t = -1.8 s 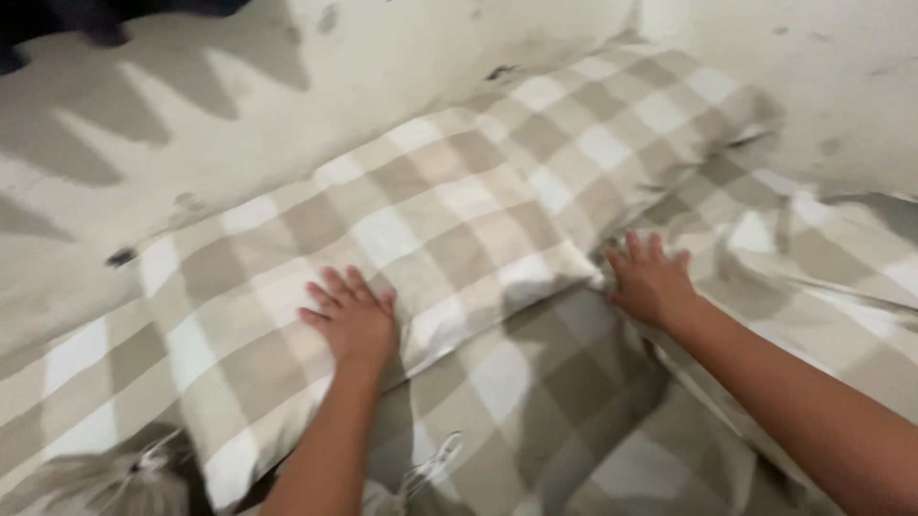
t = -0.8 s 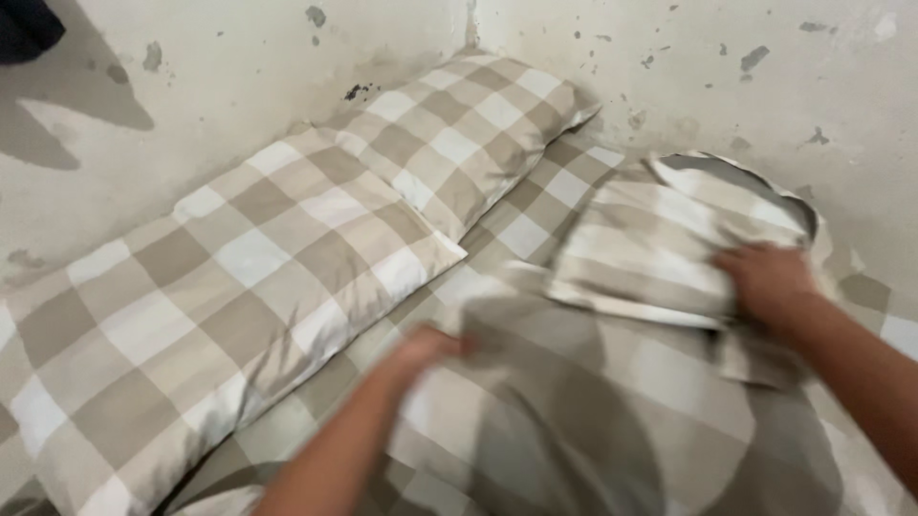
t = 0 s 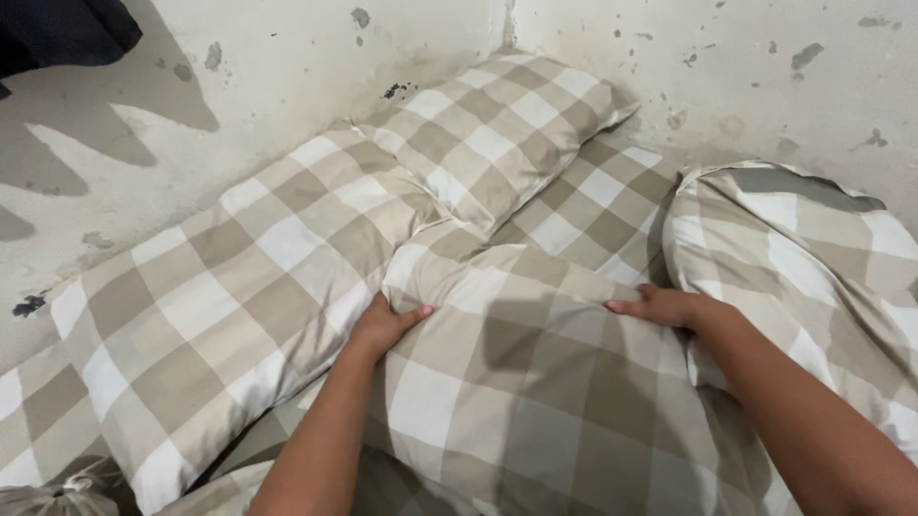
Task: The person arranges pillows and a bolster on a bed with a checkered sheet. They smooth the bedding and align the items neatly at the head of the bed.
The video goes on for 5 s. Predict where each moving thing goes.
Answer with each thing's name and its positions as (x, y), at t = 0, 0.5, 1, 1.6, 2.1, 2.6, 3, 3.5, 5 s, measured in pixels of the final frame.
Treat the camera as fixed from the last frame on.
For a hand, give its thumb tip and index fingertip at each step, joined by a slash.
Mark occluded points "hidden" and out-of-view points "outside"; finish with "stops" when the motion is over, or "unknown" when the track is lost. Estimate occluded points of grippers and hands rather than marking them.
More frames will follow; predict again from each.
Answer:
beige checkered pillow: (552, 387) (557, 383) (405, 195) (403, 205) (431, 261) (446, 329) (442, 329) (465, 331) (418, 280)
left hand: (432, 314)/(401, 292) (417, 308)/(426, 312) (185, 247)/(171, 230) (105, 270)/(87, 252) (63, 309)/(52, 293) (399, 315)/(372, 273) (393, 351)/(385, 303) (322, 328)/(281, 325) (110, 307)/(145, 322)
right hand: (609, 307)/(638, 292) (667, 303)/(680, 319) (550, 138)/(568, 101) (539, 140)/(558, 118) (566, 134)/(572, 92) (484, 272)/(481, 234) (443, 323)/(431, 292) (554, 281)/(567, 273) (495, 174)/(512, 160)

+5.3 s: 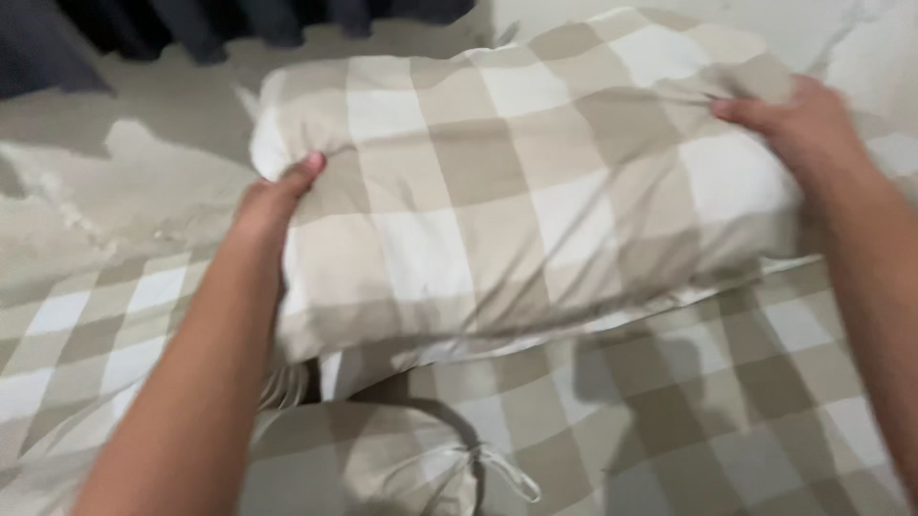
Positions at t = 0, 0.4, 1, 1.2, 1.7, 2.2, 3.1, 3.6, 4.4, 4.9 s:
beige checkered pillow: (531, 193) (496, 193) (488, 226) stops
left hand: (319, 160)/(328, 179) (325, 208)/(297, 219) (491, 199)/(468, 158) (424, 190)/(397, 152) (517, 235)/(477, 205) outside (868, 396)/(817, 397) (833, 261)/(836, 281) (892, 59)/(869, 21) (885, 101)/(892, 77)
right hand: (725, 118)/(754, 104) (650, 200)/(675, 215) (573, 157)/(604, 124) (565, 175)/(579, 135) (902, 400)/outside outside outside outside outside outside

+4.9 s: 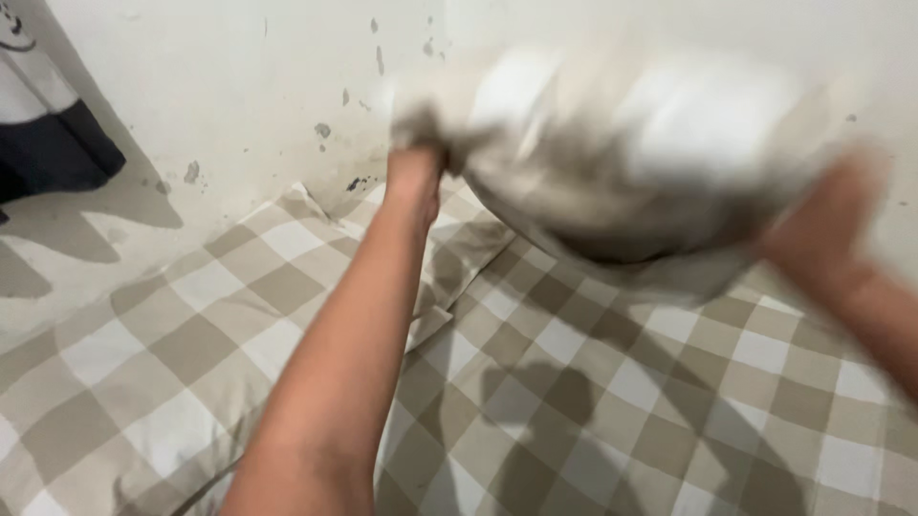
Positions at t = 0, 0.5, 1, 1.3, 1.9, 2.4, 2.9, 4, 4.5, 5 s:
beige checkered pillow with gray inner: (624, 172) (601, 333) (584, 404) (603, 410) (550, 356) (516, 161) (482, 257) stops
left hand: (442, 150)/(441, 134) (512, 379)/(460, 368) (503, 450)/(484, 384) (525, 406)/(518, 360) (442, 340)/(436, 337) (422, 193)/(413, 196) (407, 199)/(362, 186) (400, 222)/(372, 218) (348, 261)/(323, 242) (171, 378)/(132, 365)
right hand: (658, 213)/(662, 180) (579, 437)/(566, 391) (542, 443)/(519, 392) (576, 359)/(575, 317) (605, 285)/(624, 285) (558, 94)/(573, 94) (474, 125)/(477, 99) (473, 184)/(475, 166) (402, 203)/(406, 186) (277, 256)/(275, 229)

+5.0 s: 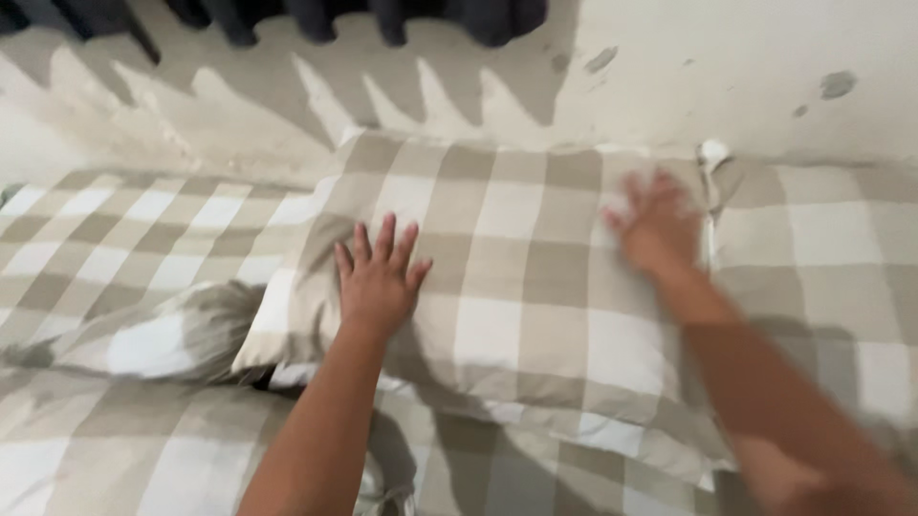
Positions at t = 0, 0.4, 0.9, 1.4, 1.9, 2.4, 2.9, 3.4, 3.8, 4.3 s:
checkered bolster with drawstring: (136, 451) (136, 451) (136, 451) (136, 451) (136, 451) (136, 451) (136, 451) outside outside outside
checkered bolster with drawstring: hidden hidden hidden hidden hidden hidden outside outside outside (335, 505)
left hand: (425, 268)/(411, 230) (668, 431)/(695, 399) (678, 392)/(707, 319) (610, 307)/(617, 271) (434, 293)/(427, 255) (311, 360)/(322, 311) (114, 390)/(118, 342) (36, 428)/(37, 405) outside (207, 432)/(204, 411)
right hand: (598, 212)/(623, 174) (740, 293)/(744, 268) (687, 264)/(660, 262) (609, 327)/(621, 278) (575, 287)/(599, 250) (461, 355)/(485, 309) (262, 403)/(271, 341) (156, 454)/(176, 381) (169, 456)/(187, 389) (279, 463)/(337, 404)

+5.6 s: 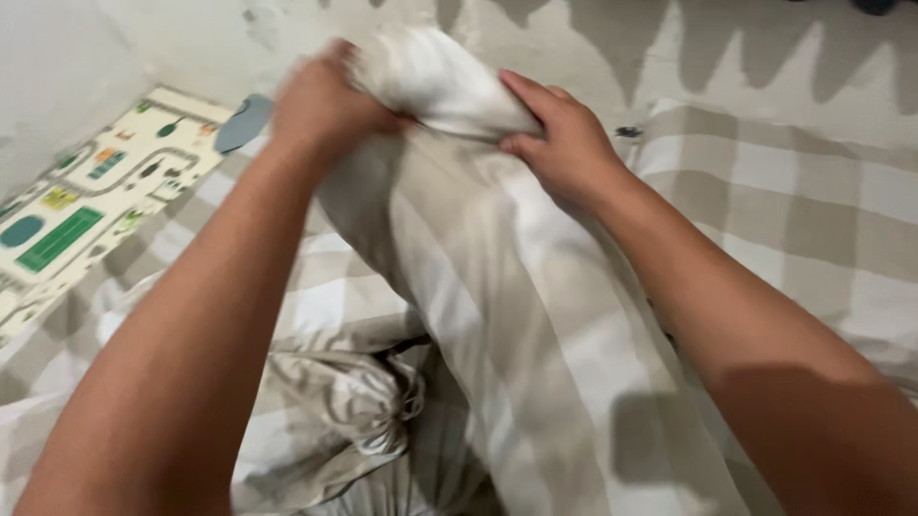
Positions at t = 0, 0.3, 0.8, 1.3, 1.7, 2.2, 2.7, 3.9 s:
checkered bolster with drawstring: (538, 308) (500, 342) (472, 329) (480, 277) stops
checkered bolster with drawstring: (337, 294) (337, 294) (337, 294) (337, 294) (202, 222) (324, 17) (399, 64) (418, 105)
left hand: (396, 136)/(349, 68) (377, 256)/(329, 213) (333, 246)/(324, 262) (253, 284)/(188, 279) (204, 254)/(192, 259) (258, 66)/(247, 68) (377, 162)/(376, 109) (393, 140)/(387, 119)
right hand: (502, 165)/(507, 95) (524, 314)/(541, 262) (512, 287)/(511, 261) (538, 290)/(557, 237) (537, 273)/(541, 252) (589, 154)/(612, 141) (509, 201)/(559, 148) (518, 144)/(542, 154)

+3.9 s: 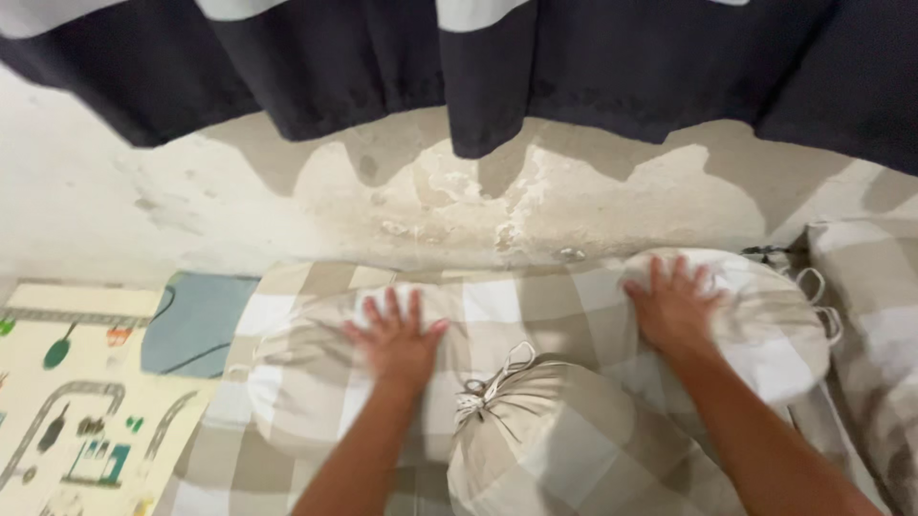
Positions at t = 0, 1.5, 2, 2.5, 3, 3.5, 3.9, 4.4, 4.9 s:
checkered bolster with drawstring: (581, 451) outside (524, 510) stops
left hand: (450, 326)/(424, 291) (269, 297)/(256, 302) (342, 323)/(347, 327) (371, 337)/(316, 309) (432, 382)/(408, 307) (446, 387)/(421, 311) (424, 386)/(424, 281) (415, 365)/(440, 280) (442, 382)/(453, 291)
right hand: (612, 283)/(633, 280) (473, 474)/(467, 472) (738, 327)/(727, 323) (686, 354)/(760, 296) (634, 380)/(672, 293) (641, 384)/(682, 299) (640, 399)/(680, 307) (637, 396)/(711, 365) (599, 390)/(618, 402)

